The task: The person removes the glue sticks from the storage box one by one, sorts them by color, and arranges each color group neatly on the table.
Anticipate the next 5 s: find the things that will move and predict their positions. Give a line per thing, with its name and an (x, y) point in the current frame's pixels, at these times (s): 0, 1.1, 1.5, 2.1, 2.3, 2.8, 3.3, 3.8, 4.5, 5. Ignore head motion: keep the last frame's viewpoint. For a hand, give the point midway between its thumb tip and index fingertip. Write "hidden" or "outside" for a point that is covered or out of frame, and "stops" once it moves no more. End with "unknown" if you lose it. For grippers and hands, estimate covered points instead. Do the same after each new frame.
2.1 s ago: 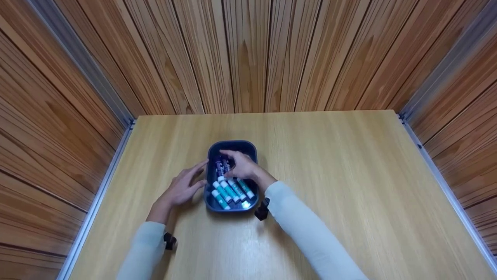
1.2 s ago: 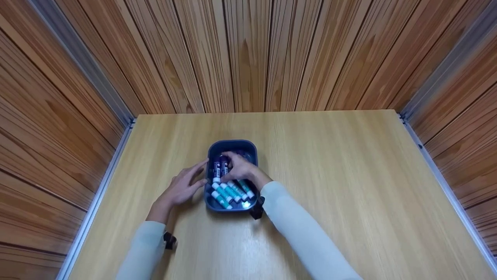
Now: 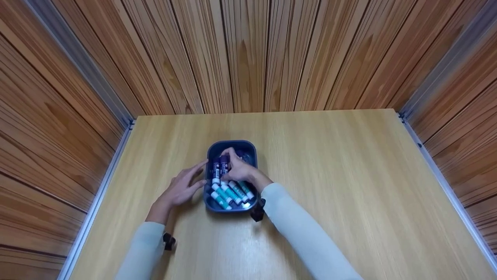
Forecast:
purple glue stick: (224, 166) (225, 163) (232, 157) (252, 152) (259, 153) (279, 150) (285, 154) (284, 157) stops
right hand: (225, 167) (225, 159) (232, 153) (252, 148) (260, 148) (281, 145) (287, 148) (286, 152) (286, 153) (286, 147)

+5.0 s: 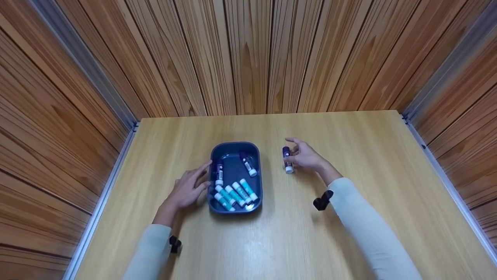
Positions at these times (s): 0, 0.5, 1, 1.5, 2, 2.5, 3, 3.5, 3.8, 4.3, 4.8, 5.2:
purple glue stick: (220, 173) (220, 173) (220, 173) (220, 173) (220, 173) (220, 173) (220, 172) (220, 172) (221, 171) (221, 170) (222, 166) (225, 163)
right hand: (289, 149) (277, 149) (258, 151) (237, 156) (225, 165) (221, 169) (221, 170) (222, 171) (222, 170) (223, 168) (224, 163) (227, 159)

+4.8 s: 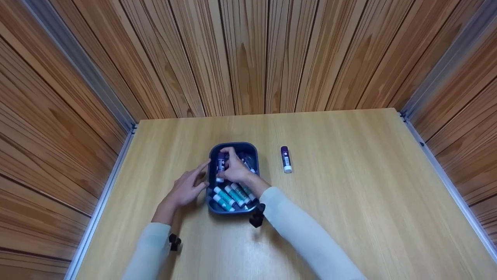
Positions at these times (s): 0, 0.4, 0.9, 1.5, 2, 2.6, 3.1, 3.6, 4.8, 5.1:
purple glue stick: (221, 166) (223, 164) (230, 160) (248, 153) (265, 149) (287, 148) (293, 153) (293, 159) stops
right hand: (223, 164) (225, 160) (232, 155) (250, 148) (268, 144) (291, 144) (298, 147) (298, 154) (296, 152) (296, 147)

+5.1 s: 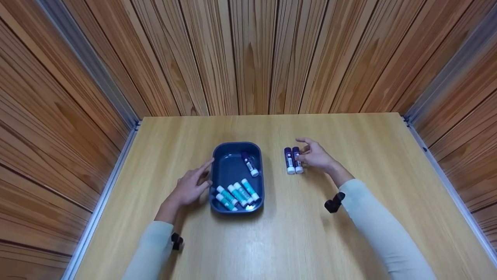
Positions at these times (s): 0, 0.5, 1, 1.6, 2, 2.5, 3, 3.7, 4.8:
purple glue stick: (250, 166) (250, 166) (250, 166) (250, 166) (250, 166) (250, 166) (250, 166) (221, 169) (221, 173)
right hand: (300, 148) (284, 148) (261, 149) (239, 155) (235, 158) (237, 157) (229, 162) (226, 166) (222, 172)

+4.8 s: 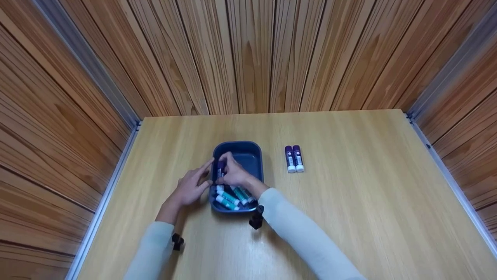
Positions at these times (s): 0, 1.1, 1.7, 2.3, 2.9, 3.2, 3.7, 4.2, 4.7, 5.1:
purple glue stick: (221, 173) (231, 162) (248, 156) (267, 153) (289, 151) (299, 151) (308, 155) (306, 157) stops
right hand: (222, 171) (231, 158) (250, 152) (269, 149) (292, 147) (301, 146) (311, 150) (308, 152) (309, 146) (301, 148)

